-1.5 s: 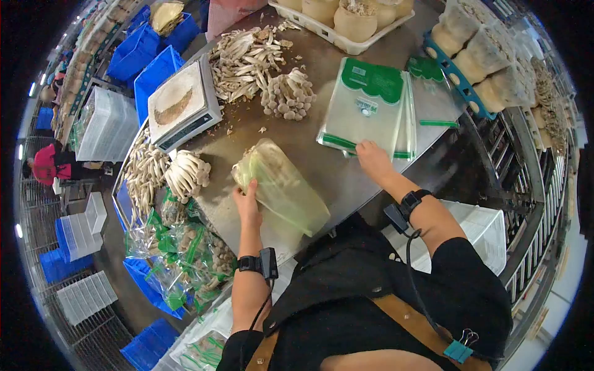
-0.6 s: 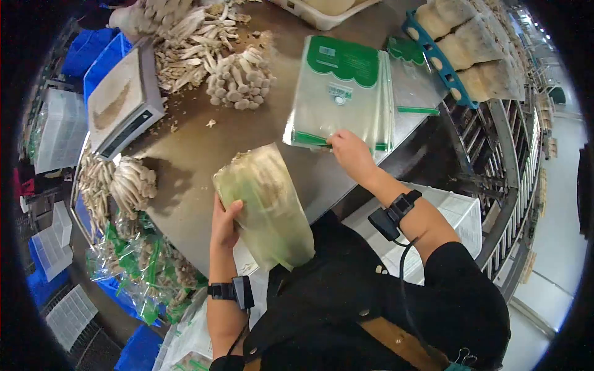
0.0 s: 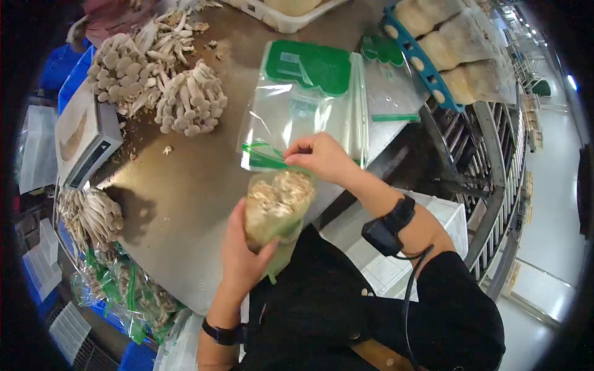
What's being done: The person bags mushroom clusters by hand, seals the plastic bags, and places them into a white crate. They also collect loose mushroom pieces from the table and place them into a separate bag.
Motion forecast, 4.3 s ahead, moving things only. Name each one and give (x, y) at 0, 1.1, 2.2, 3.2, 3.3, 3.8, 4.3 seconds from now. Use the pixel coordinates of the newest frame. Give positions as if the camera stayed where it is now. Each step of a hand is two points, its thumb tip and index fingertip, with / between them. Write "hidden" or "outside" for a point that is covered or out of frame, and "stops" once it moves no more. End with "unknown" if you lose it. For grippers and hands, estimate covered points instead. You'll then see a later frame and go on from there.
translucent yellow-green wrapping sheet: (277, 223) (233, 321) (164, 297) hidden hidden (181, 235) (189, 222)
mushroom cluster: (278, 202) (197, 272) (171, 298) (205, 298) (195, 315) outside outside
clear zip bag with green trim: (299, 107) (112, 228) (168, 314) (198, 291) (183, 312) outside outside
left hand: (273, 239)/(242, 201) (190, 304)/(149, 261) (140, 315)/(129, 290) (171, 295)/(176, 282) (168, 321)/(172, 307) outside outside
right hand: (290, 161)/(289, 159) (232, 330)/(219, 329) (194, 268)/(174, 252) unknown

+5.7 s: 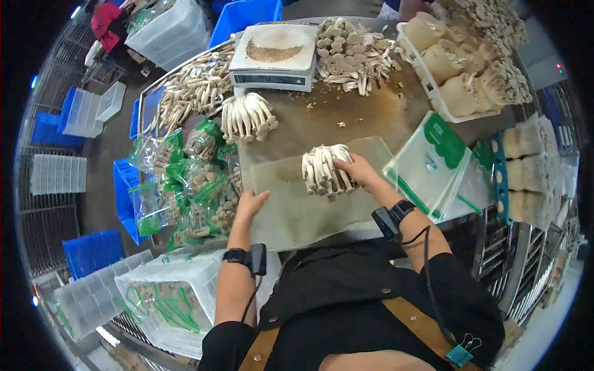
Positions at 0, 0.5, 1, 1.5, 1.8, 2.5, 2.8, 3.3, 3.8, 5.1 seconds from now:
translucent yellow-green wrapping sheet: (316, 199) (339, 210) (315, 226) (316, 226) (348, 237) (402, 246) (409, 244) (357, 257) (320, 243) (332, 227)
mushroom cluster: (328, 170) (328, 186) (314, 188) (315, 197) (350, 207) (403, 218) (413, 222) (378, 204) (335, 191) (333, 229)
clear zip bag with green trim: (428, 163) (428, 163) (428, 163) (430, 178) (425, 174) (441, 183) (451, 186) (398, 138) (327, 149) (324, 222)
left hand: (269, 190)/(261, 189) (344, 207)/(343, 182) (314, 185)/(293, 157) (305, 194)/(298, 187) (338, 211)/(332, 189) (399, 228)/(400, 206) (397, 235)/(404, 214) (349, 212)/(347, 179) (294, 186)/(295, 178) (285, 219)/(286, 198)
right hand: (334, 160)/(335, 157) (367, 183)/(378, 173) (306, 213)/(311, 191) (410, 216)/(411, 212) (403, 205)/(406, 205) (416, 211)/(418, 208) (423, 210)/(425, 207) (388, 239)/(391, 231) (349, 216)/(356, 196) (355, 223)/(356, 217)

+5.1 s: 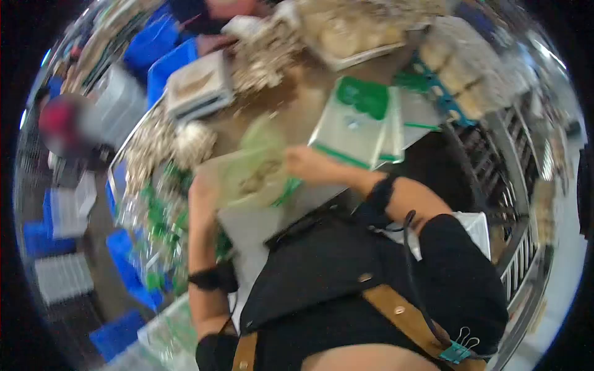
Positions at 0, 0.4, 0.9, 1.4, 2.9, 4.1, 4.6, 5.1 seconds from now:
translucent yellow-green wrapping sheet: (249, 170) (229, 176) (196, 144) (254, 186) (264, 176) (264, 176) (264, 176) (271, 167)
mushroom cluster: (258, 176) (248, 193) (296, 183) outside hidden hidden hidden hidden
white-stemmed mushroom cluster: (194, 144) (194, 144) (194, 144) (194, 144) (251, 147) (259, 149) (257, 155) (250, 145)
clear zip bag with green trim: (265, 185) (250, 201) (297, 178) outside hidden hidden hidden hidden
left hand: (223, 188)/(220, 173) (234, 201)/(217, 179) (276, 181)/(278, 179) outside (224, 150)/(227, 149) (251, 150)/(242, 153) (233, 159)/(232, 158) (279, 148)/(268, 133)
right hand: (282, 170)/(284, 166) (255, 193)/(251, 188) (261, 105)/(234, 88) (292, 193)/(269, 187) (258, 129)/(257, 125) (265, 124)/(267, 124) (266, 136)/(264, 130) (298, 140)/(302, 134)

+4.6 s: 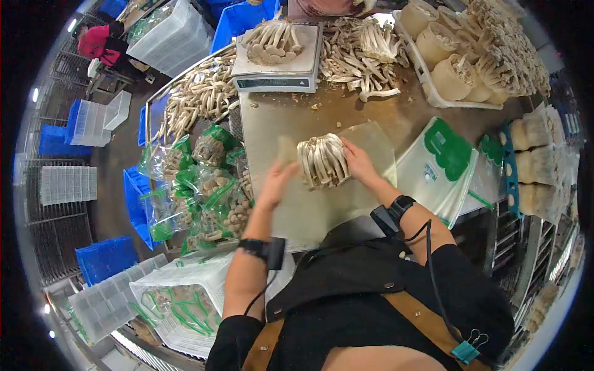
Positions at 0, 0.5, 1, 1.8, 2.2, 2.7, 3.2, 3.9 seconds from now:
translucent yellow-green wrapping sheet: (320, 193) (334, 187) (314, 201) (352, 217) (365, 234) (390, 231) (391, 236) (346, 225)
white-stemmed mushroom cluster: (323, 161) (328, 155) (315, 164) (366, 195) (380, 213) (407, 214) (415, 212) (352, 202)
clear zip bag with green trim: (432, 169) (432, 169) (432, 169) (438, 168) (436, 169) (439, 174) (462, 183) (358, 172)
left hand: (301, 167)/(298, 161) (355, 175)/(349, 152) (303, 163)/(283, 146) (359, 198)/(348, 176) (373, 218)/(362, 196) (398, 229)/(389, 201) (406, 219)/(406, 195) (312, 195)/(317, 193)
right hand: (342, 149)/(341, 139) (374, 169)/(379, 162) (304, 203)/(308, 177) (413, 210)/(414, 210) (413, 207)/(414, 200) (421, 198)/(418, 195) (432, 218)/(434, 211) (384, 210)/(385, 202)

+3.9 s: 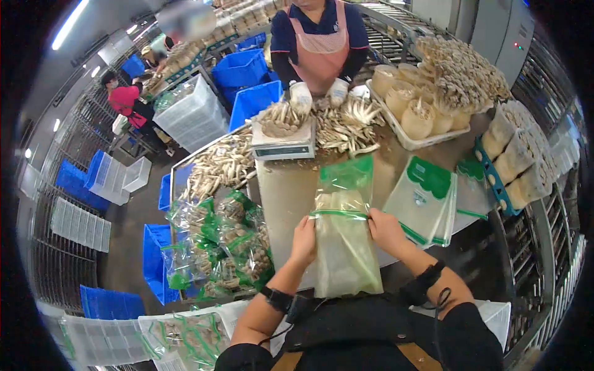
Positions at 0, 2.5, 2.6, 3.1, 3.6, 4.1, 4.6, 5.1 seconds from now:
translucent yellow-green wrapping sheet: (346, 246) (335, 230) (338, 228) (331, 234) (331, 234) (331, 234) (320, 236) (326, 222)
long-stemmed mushroom cluster: (281, 118) (281, 118) (281, 118) (297, 181) (319, 208) (339, 203) (341, 206) (316, 214)
clear zip bag with green trim: (343, 190) (233, 370) stops
left hand: (315, 216)/(319, 216) outside (222, 361)/(219, 358) (280, 171)/(281, 182) (283, 201)/(306, 202) (313, 194)/(314, 201) (292, 213)/(269, 218) (333, 221)/(323, 208)
right hand: (371, 219)/(371, 214) (335, 247)/(325, 224) (339, 249)/(327, 229) (309, 171)/(317, 176) (334, 190)/(331, 190) (351, 193)/(350, 200) (343, 203)/(343, 199) (329, 215)/(334, 209)

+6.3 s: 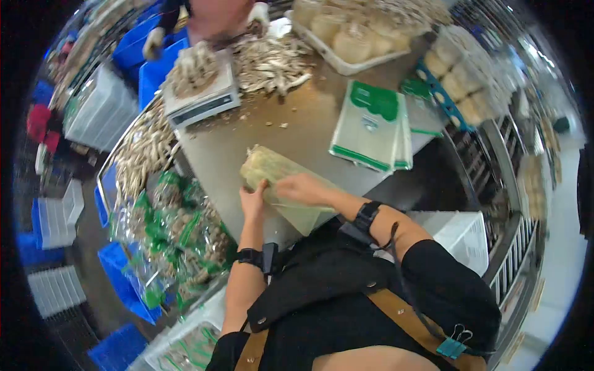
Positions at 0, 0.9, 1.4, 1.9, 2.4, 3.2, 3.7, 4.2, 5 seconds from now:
translucent yellow-green wrapping sheet: (288, 188) (308, 191) (362, 190) (359, 195) (336, 189) (293, 172) (293, 185) (292, 188) (284, 160)
long-stemmed mushroom cluster: (265, 169) (296, 166) (380, 158) (378, 159) (333, 149) (294, 191) (304, 214) (321, 228) outside
clear zip bag with green trim: (367, 124) (376, 119) (381, 118) (400, 113) (317, 97) (296, 202) (307, 215) (321, 224) outside
left hand: (265, 177)/(252, 178) (296, 175)/(286, 167) (381, 176)/(367, 148) (384, 170)/(372, 141) (324, 160)/(309, 143) (260, 199)/(256, 180) (279, 225)/(271, 191) (317, 223)/(264, 199) outside
right hand: (285, 196)/(276, 187) (372, 157)/(373, 155) (387, 138)/(384, 137) (389, 148)/(387, 139) (371, 143)/(368, 133) (331, 160)/(323, 150) (314, 201)/(311, 195) (323, 230)/(312, 230) (327, 195)/(302, 185)

